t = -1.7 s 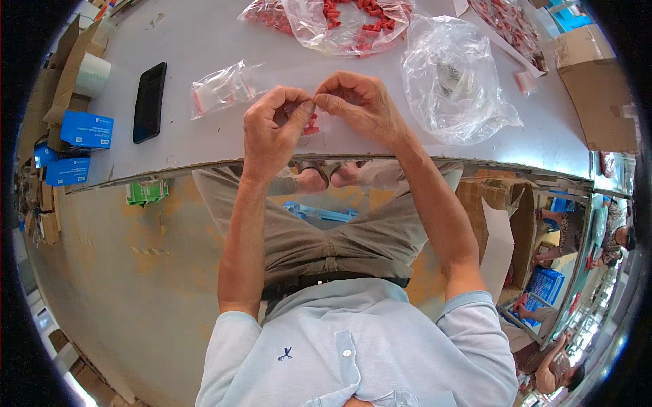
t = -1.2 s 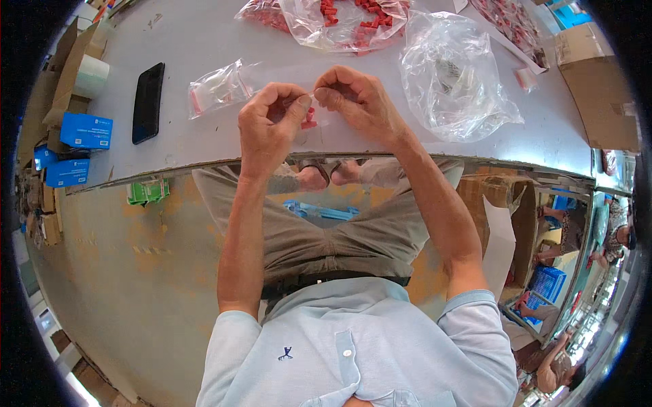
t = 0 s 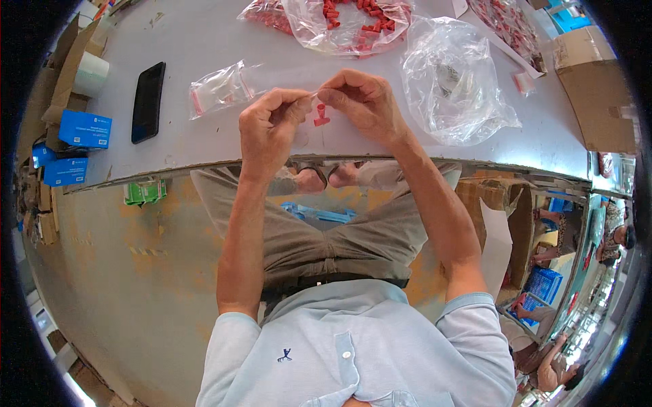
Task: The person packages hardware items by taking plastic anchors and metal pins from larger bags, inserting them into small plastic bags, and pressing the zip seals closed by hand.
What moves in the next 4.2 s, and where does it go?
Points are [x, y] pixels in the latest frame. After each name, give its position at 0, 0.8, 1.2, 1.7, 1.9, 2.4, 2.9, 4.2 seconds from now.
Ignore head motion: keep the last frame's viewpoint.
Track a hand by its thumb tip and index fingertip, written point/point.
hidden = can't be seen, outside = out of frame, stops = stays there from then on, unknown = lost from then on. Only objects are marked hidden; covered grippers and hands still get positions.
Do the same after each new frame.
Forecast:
small clear zip bag: [319, 112] [415, 11] outside hidden hidden hidden hidden hidden
small bunch of empty zip bags: hidden hidden hidden hidden hidden [263, 77] [284, 75] [284, 74]
left hand: [309, 101]/[307, 99] [309, 101]/[309, 98] [304, 107]/[303, 105] [311, 110]/[310, 106] [320, 118]/[317, 115] [255, 118]/[243, 94] [250, 113]/[239, 95] [327, 128]/[320, 129]
right hand: [322, 96]/[323, 97] [442, 6]/outside unknown

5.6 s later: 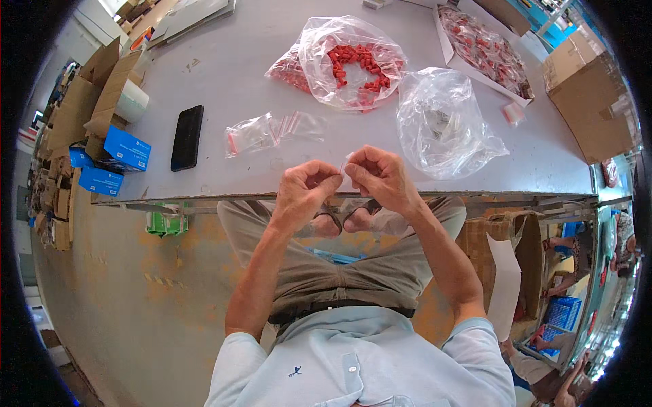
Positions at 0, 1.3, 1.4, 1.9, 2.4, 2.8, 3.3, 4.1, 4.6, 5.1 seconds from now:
small clear zip bag: [345, 169] [336, 160] [337, 156] [351, 173] [350, 157] [351, 170] [359, 161] [364, 152] [367, 151] [360, 147]
small metal pin: hidden hidden hidden hidden hidden hidden hidden hidden [441, 119] [421, 120]
left hand: [335, 177]/[336, 177] [332, 164]/[333, 165] [332, 160]/[332, 162] [344, 171]/[344, 167] [339, 164]/[338, 165] [341, 176]/[349, 165] [353, 168]/[356, 161] [354, 162]/[356, 156] [354, 163]/[357, 157] [350, 158]/[352, 151]
right hand: [348, 167]/[348, 168] [361, 167]/[363, 165] [362, 165]/[362, 165] [358, 168]/[352, 166] [360, 166]/[360, 167] [359, 169]/[360, 169] [444, 119]/[441, 115] [439, 135]/[441, 132] [446, 124]/[447, 122] [425, 122]/[422, 126]

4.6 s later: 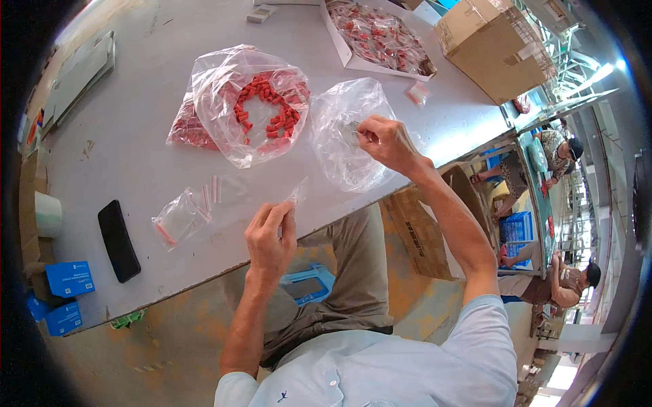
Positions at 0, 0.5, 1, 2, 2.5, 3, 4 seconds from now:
small clear zip bag: [297, 194] [289, 192] [289, 181] [280, 190] [282, 193] [284, 194] [275, 185]
small metal pin: [358, 133] [340, 145] [298, 186] hidden hidden hidden hidden
left hand: [290, 210]/[290, 203] [283, 206]/[284, 199] [285, 201]/[289, 190] [275, 202]/[274, 198] [280, 203]/[280, 198] [284, 205]/[283, 201] [270, 198]/[268, 194]
right hand: [363, 137]/[364, 134] [345, 146]/[342, 151] [301, 189]/[300, 193] [356, 138]/[355, 136] [359, 141]/[358, 139] [344, 153]/[340, 148] [253, 119]/[246, 112]

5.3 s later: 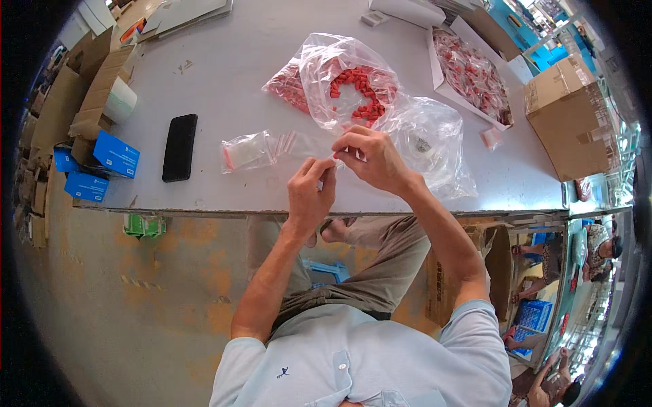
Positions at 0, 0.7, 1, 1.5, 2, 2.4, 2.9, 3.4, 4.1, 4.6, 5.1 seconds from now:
small clear zip bag: [337, 164] [346, 163] [347, 163] [345, 163] [344, 164] [342, 169] [336, 173] [330, 182] [326, 179] stops
red plastic anchor: [336, 156] [350, 162] [351, 162] [349, 161] [347, 162] hidden hidden hidden hidden hidden hidden
red plastic anchor: hidden hidden hidden hidden [338, 133] [342, 164] hidden hidden hidden hidden hidden
right hand: [342, 154]/[338, 150] [352, 95]/[340, 90] [337, 110]/[331, 99] [348, 121]/[342, 104] [347, 141]/[348, 134] [349, 165]/[349, 153] [343, 166]/[345, 164] [337, 170]/[332, 172] [336, 169]/[332, 168] [337, 167]/[333, 165] [340, 164]/[337, 163]

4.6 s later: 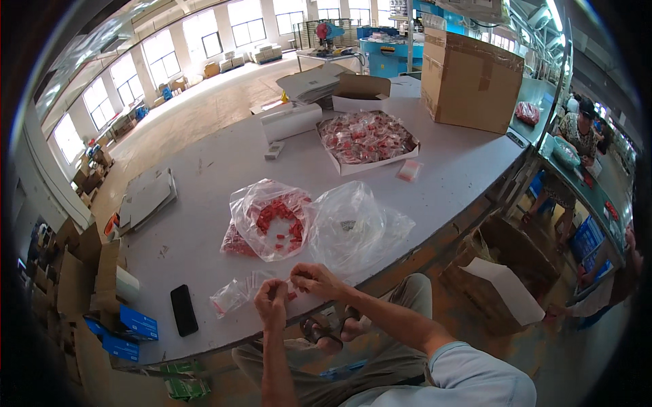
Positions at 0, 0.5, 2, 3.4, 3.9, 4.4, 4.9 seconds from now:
small clear zip bag: hidden hidden hidden [273, 278] [290, 286] [289, 281] hidden
left hand: [283, 282]/[284, 283] [282, 283]/[282, 283] [312, 304]/[307, 306] [259, 293]/[248, 284] [284, 285]/[283, 285] [285, 280]/[284, 280] [288, 277]/[288, 279]
right hand: [293, 279]/[291, 280] [294, 277]/[293, 277] [315, 285]/[312, 282] [282, 273]/[283, 277] [305, 266]/[305, 267] [288, 276]/[291, 273] [287, 275]/[287, 274]

